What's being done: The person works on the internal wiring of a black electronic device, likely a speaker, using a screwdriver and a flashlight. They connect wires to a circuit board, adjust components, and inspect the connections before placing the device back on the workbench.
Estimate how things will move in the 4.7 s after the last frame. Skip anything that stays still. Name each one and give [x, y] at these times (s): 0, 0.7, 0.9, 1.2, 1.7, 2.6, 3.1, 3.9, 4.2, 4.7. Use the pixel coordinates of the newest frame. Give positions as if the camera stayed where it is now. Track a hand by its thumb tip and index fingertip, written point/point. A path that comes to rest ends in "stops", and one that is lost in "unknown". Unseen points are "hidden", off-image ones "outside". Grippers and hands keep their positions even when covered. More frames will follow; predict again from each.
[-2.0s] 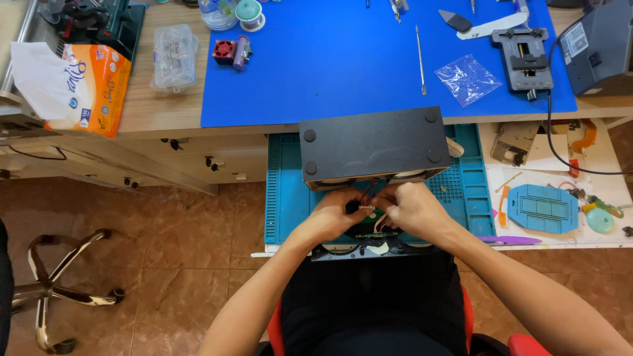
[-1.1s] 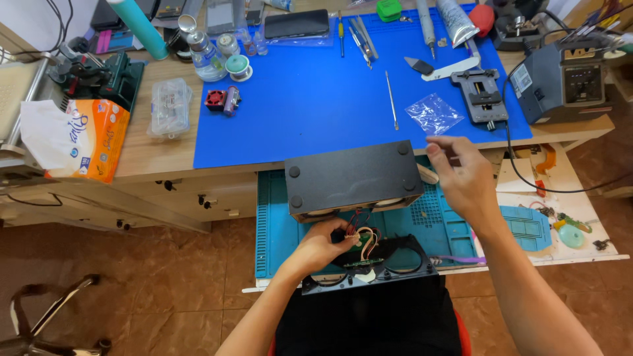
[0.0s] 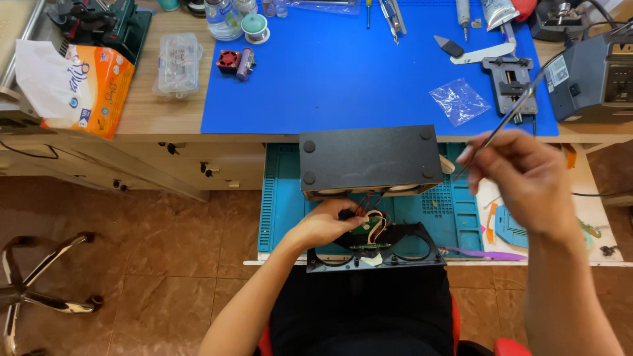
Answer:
thin metal pry tool: [506, 119] [414, 199] [438, 216] [421, 227] [408, 230] [402, 240] [398, 235] [395, 233] [417, 216] [401, 221]
right hand: [481, 154]/[475, 150] [422, 216]/[426, 156] [479, 236]/[440, 210] [401, 229]/[389, 219] [392, 229]/[384, 227] [378, 231]/[379, 232] [376, 229]/[379, 229] [373, 228]/[381, 227] [389, 216]/[385, 216] [372, 224]/[374, 221]

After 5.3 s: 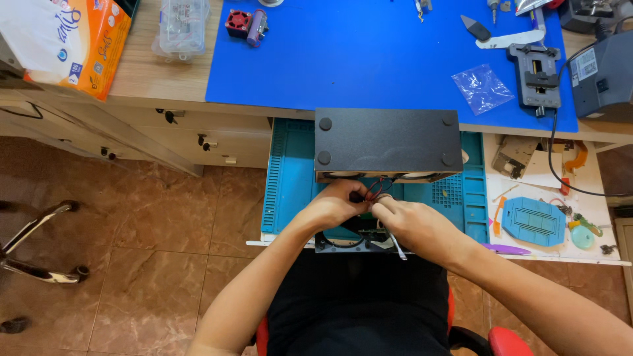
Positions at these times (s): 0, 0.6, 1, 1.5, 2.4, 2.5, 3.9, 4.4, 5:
thin metal pry tool: [393, 238] [399, 221] [418, 180] [378, 198] [405, 196] [401, 191] [409, 195] stops
black speaker front panel with circuit board and wires: [376, 238] [378, 239] [381, 238] [380, 240] [388, 239] [387, 239] [392, 238] stops
left hand: [374, 204]/[373, 201] [376, 201]/[375, 201] [373, 206]/[373, 201] [375, 205]/[376, 202] [384, 213]/[385, 193] [392, 214]/[392, 191] [396, 199]/[398, 191] [409, 210]/[407, 196] [402, 209]/[407, 204]
right hand: [386, 212]/[381, 217] [392, 214]/[384, 213] [418, 192]/[402, 190] [389, 203]/[384, 198] [405, 208]/[396, 205] [404, 205]/[394, 202] [406, 199]/[402, 197] [409, 206]/[404, 205] [405, 212]/[398, 208]

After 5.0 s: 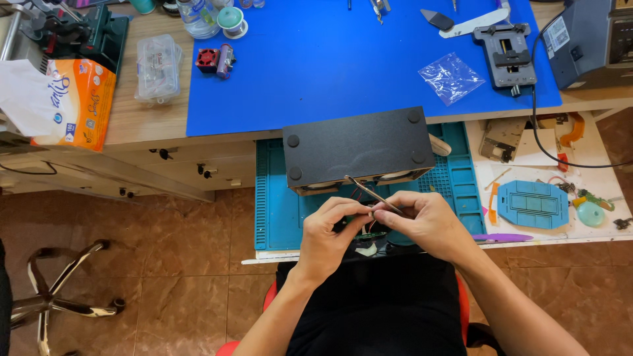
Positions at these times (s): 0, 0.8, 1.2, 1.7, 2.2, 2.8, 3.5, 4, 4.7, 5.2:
thin metal pry tool: [377, 196] [367, 192] [370, 191] [366, 195] [367, 188] [367, 188] [367, 223] [361, 215] [367, 199] [367, 181]

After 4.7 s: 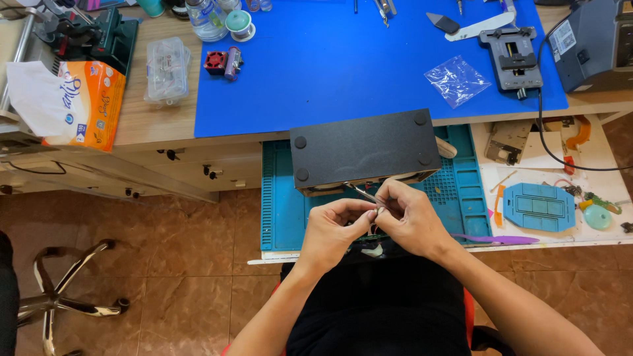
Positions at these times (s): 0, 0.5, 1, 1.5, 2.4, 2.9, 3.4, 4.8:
thin metal pry tool: [374, 200] [374, 183] [373, 212] [367, 217] [365, 217] [372, 201] [412, 175] [402, 216]
left hand: [378, 214]/[378, 203] [377, 214]/[376, 205] [366, 210]/[366, 200] [371, 211]/[371, 204] [374, 214]/[377, 210] [377, 216]/[379, 216] [366, 204]/[373, 200] [339, 202]/[347, 190]
right hand: [379, 212]/[379, 213] [378, 213]/[370, 214] [379, 209]/[372, 203] [379, 210]/[377, 208] [382, 214]/[383, 211] [378, 216]/[375, 220] [412, 196]/[413, 203] [393, 207]/[385, 195]

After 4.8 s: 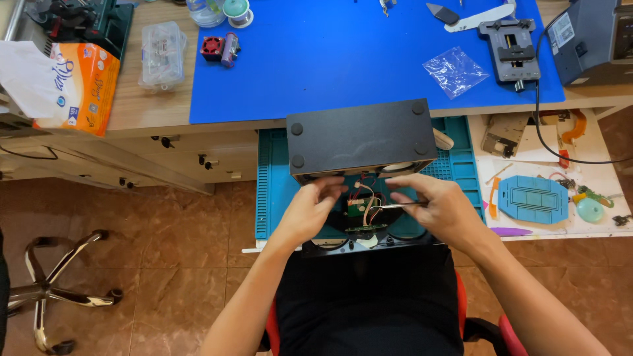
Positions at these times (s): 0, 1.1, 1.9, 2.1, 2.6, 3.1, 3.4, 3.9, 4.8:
thin metal pry tool: [398, 206] [404, 200] [424, 154] [420, 146] [421, 149] [422, 150] [423, 150] [424, 153] [425, 156]
left hand: [335, 192]/[343, 180] [350, 191]/[354, 181] [356, 193]/[355, 193] [355, 195]/[355, 193] [348, 188]/[353, 190] [344, 185]/[351, 186] [342, 186]/[348, 188] [358, 190]/[356, 192] [353, 189]/[351, 194]
right hand: [389, 197]/[380, 184] [411, 211]/[411, 210] [409, 155]/[423, 123] [406, 149]/[420, 122] [410, 151]/[423, 126] [410, 151]/[426, 127] [411, 152]/[425, 128] stops

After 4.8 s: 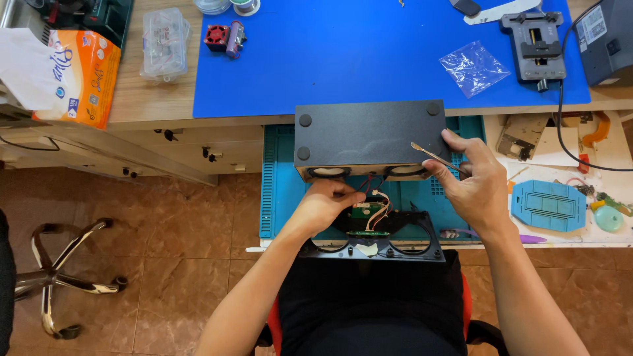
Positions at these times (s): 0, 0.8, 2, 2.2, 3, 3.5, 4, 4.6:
thin metal pry tool: [441, 160] [440, 162] [441, 163] [441, 162] [376, 199] [372, 191] [374, 185] [373, 185]
right hand: [426, 160]/[446, 132] [430, 162]/[449, 134] [429, 163]/[448, 135] [429, 164]/[449, 135] [387, 206]/[377, 194] [364, 197]/[369, 203] stops

